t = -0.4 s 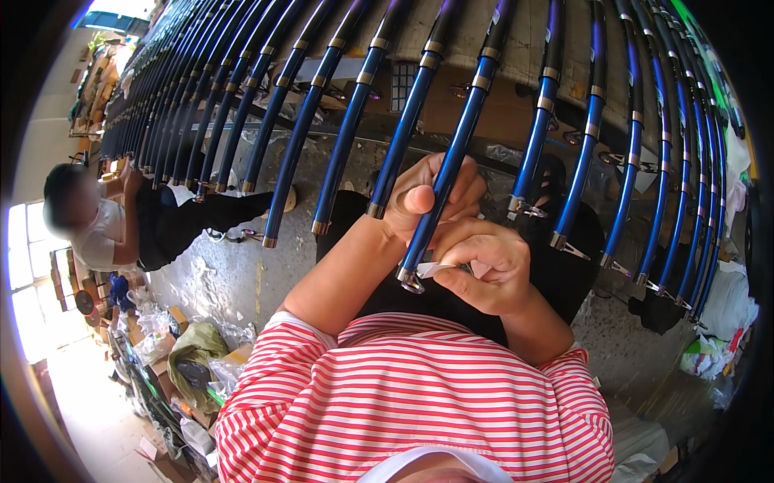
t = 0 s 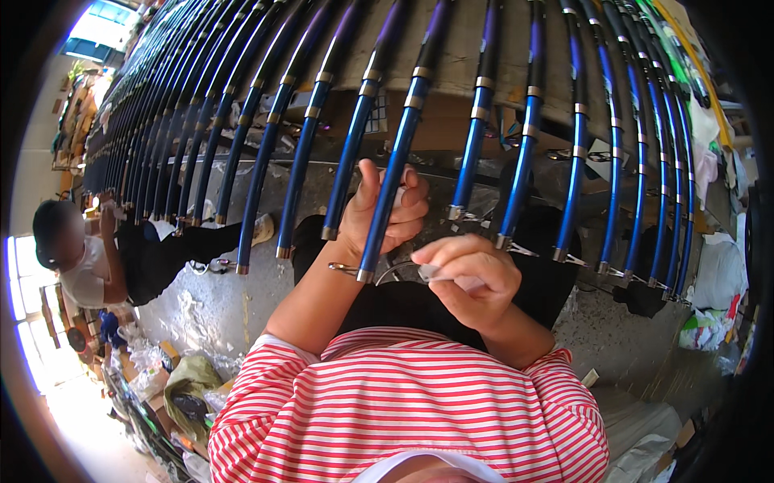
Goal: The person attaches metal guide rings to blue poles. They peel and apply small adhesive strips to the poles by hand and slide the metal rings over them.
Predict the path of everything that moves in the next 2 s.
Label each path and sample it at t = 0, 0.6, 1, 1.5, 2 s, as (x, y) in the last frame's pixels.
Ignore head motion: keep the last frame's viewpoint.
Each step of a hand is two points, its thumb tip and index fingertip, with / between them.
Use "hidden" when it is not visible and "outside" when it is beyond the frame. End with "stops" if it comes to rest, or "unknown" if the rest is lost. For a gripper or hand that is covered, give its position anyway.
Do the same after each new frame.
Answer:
blue pole with metal guide rings: (481, 101) (477, 141) (473, 150) (473, 153) (477, 162)
small white adhesive strip: (432, 273) (461, 265) (448, 277) (445, 281) (446, 290)
left hand: (363, 164)/(414, 179) (428, 190)/(473, 193) (422, 208)/(466, 208) (423, 213)/(460, 214) (433, 228)/(461, 230)
right hand: (423, 280)/(437, 276) (457, 271)/(468, 264) (448, 281)/(459, 276) (444, 288)/(455, 281) (449, 296)/(457, 288)

